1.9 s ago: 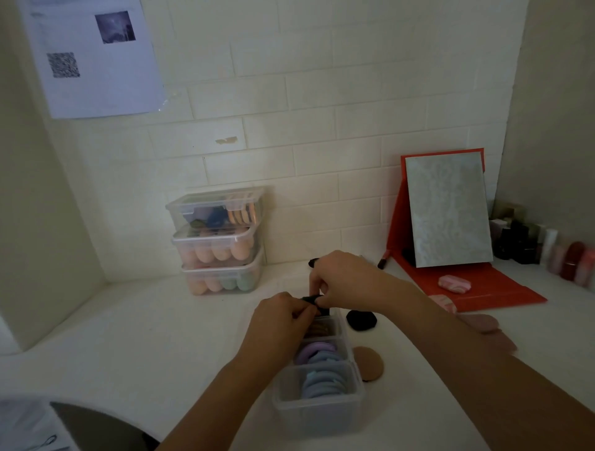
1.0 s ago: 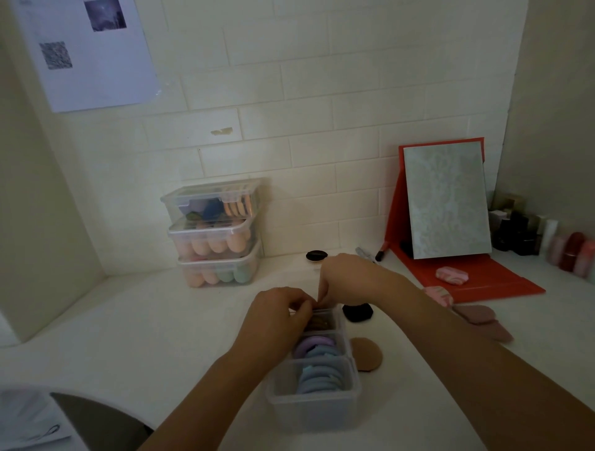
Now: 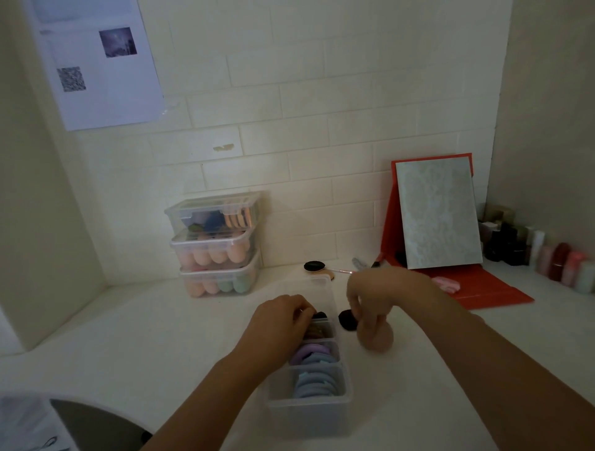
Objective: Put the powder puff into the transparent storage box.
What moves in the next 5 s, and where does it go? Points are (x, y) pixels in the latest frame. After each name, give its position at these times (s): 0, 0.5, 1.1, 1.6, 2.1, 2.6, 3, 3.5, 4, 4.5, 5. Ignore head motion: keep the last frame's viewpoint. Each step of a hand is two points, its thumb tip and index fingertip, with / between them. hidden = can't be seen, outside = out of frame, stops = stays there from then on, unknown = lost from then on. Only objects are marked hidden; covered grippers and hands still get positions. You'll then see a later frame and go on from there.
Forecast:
round beige powder puff: (325, 275) (325, 275) (325, 275) (318, 274) (313, 276) (305, 258) (293, 275) (288, 291) (292, 290) hidden hidden
black and beige powder puff: (314, 266) (314, 266) (314, 266) (314, 266) (314, 266) (314, 266) (311, 269) (307, 273) (303, 277) (304, 270) (309, 266)
left hand: (313, 300)/(316, 300) (315, 302)/(319, 309) (302, 297)/(296, 309) (284, 291)/(294, 289) (286, 301)/(300, 308) (287, 294)/(301, 306) (287, 289)/(291, 297) (286, 286)/(287, 294) (286, 286)/(287, 296) (286, 284)/(294, 286) (287, 287)/(299, 290)
right hand: (363, 332)/(364, 317) (307, 298)/(304, 296) (337, 267)/(336, 269) (317, 272)/(324, 270) (305, 274)/(315, 277) (313, 262)/(313, 262) (298, 268)/(295, 270) (287, 287)/(287, 290) (307, 287)/(302, 283) (309, 283)/(302, 281) (298, 257)/(303, 256)

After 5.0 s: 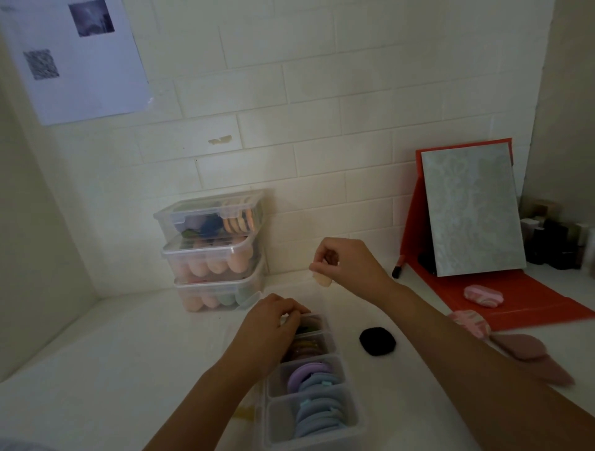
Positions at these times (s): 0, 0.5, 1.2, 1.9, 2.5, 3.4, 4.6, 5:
black and beige powder puff: (323, 276) (300, 297) hidden hidden hidden hidden hidden hidden
black rounded-square powder puff: (377, 341) (377, 341) (377, 341) (377, 323) (342, 292) (348, 337) hidden hidden
round pink marbled powder puff: (470, 324) (470, 324) hidden hidden hidden hidden (466, 324) (393, 286)
left hand: (299, 304)/(312, 307) (299, 307)/(316, 303) (302, 308)/(315, 305) (331, 335)/(337, 329) (340, 342)/(327, 350) (351, 344)/(354, 331) (384, 363)/(388, 346) (384, 363)/(386, 343)
right hand: (310, 266)/(316, 266) (286, 289)/(290, 288) (315, 292)/(306, 292) (374, 310)/(387, 316) (353, 284)/(339, 285) (337, 331)/(336, 323) (467, 337)/(448, 315) (390, 287)/(390, 284)

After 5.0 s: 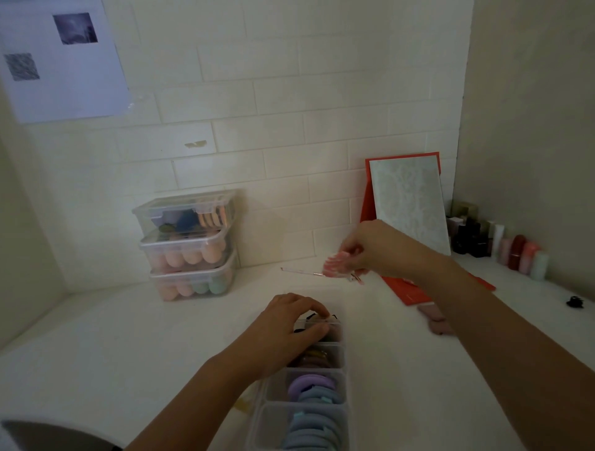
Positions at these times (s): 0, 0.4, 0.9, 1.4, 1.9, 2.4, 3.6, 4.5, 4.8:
round pink marbled powder puff: (339, 265) (324, 297) hidden hidden hidden hidden hidden hidden hidden
small pink marbled powder puff: (417, 276) (417, 276) (417, 276) (388, 278) (355, 279) (317, 281) hidden hidden hidden
mauve teardrop powder puff: (431, 312) (431, 312) (431, 312) (431, 312) (431, 312) hidden (433, 314) (337, 276) (324, 282)
left hand: (329, 321)/(333, 309) (331, 319)/(327, 299) (337, 313)/(324, 292) (341, 318)/(338, 308) (339, 317)/(336, 304) (340, 316)/(326, 300) (341, 316)/(327, 299) (341, 317)/(333, 302) (341, 316)/(332, 305)
right hand: (337, 266)/(338, 264) (316, 294)/(316, 292) (319, 295)/(314, 299) (400, 274)/(403, 273) (399, 262)/(413, 275) (317, 264)/(314, 268) (427, 330)/(442, 301) (336, 261)/(333, 252) (320, 269)/(317, 263)

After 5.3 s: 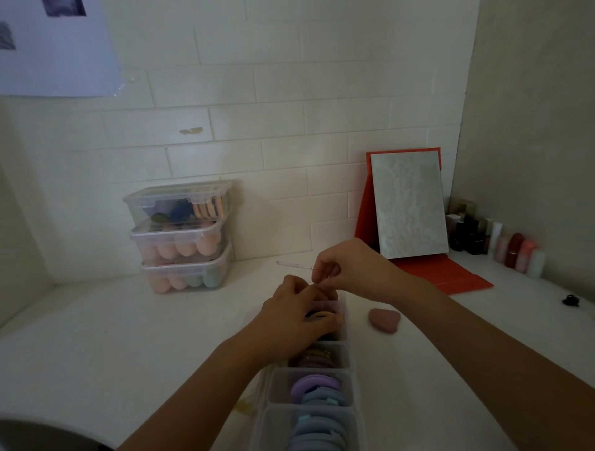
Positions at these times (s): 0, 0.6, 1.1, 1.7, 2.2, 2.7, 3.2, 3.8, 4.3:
mauve teardrop powder puff: (385, 320) (385, 320) (385, 320) (327, 271) (326, 286) (326, 294) hidden hidden hidden
left hand: (343, 313)/(335, 292) (344, 313)/(332, 297) (346, 314)/(335, 296) (344, 314)/(343, 295) (344, 313)/(343, 295) (344, 312)/(342, 292) (348, 316)/(343, 296) (350, 318)/(354, 306) (346, 317)/(348, 298)
right hand: (316, 284)/(311, 279) (327, 295)/(327, 290) (391, 328)/(363, 312) (328, 269)/(324, 261) (327, 284)/(327, 279) (325, 286)/(320, 283) (336, 289)/(333, 301) (337, 297)/(354, 308) (362, 320)/(339, 290)

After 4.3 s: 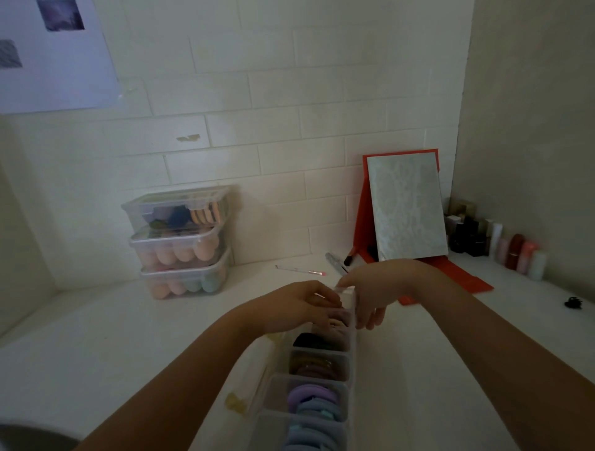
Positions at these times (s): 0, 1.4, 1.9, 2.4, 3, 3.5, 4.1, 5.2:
long clear storage box with yellow handle: (311, 381) (268, 334) (252, 332) (253, 326) (246, 324) (152, 328) (28, 331) (56, 290)
left hand: (339, 322)/(342, 302) (272, 247)/(282, 237) (267, 319)/(251, 265) (238, 365)/(229, 279) (233, 337)/(227, 278) (160, 343)/(167, 293) (58, 329)/(63, 302) (74, 286)/(69, 274)
right hand: (356, 325)/(335, 294) (311, 315)/(339, 287) (314, 313)/(306, 232) (301, 330)/(282, 271) (293, 306)/(282, 275) (208, 319)/(210, 285) (201, 306)/(226, 279) (207, 281)/(222, 265)

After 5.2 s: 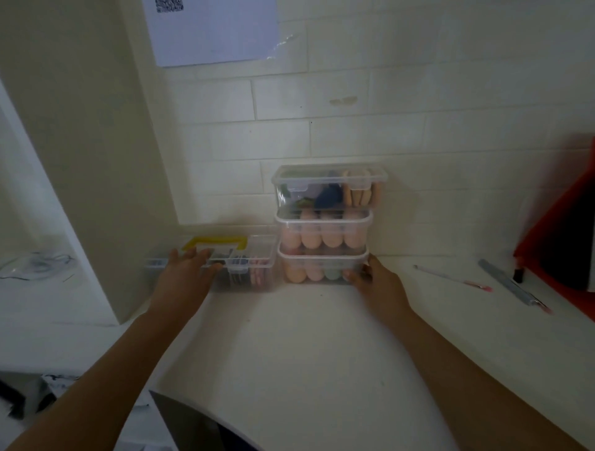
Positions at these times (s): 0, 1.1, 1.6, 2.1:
long clear storage box with yellow handle: (214, 267) (222, 243) stops
clear lidded box of blue and beige puffs: (328, 188) (336, 188) (236, 184) (224, 220)
left hand: (220, 261)/(212, 246) (312, 186)/(309, 173) (206, 180)/(203, 172) (195, 226)/(193, 217)

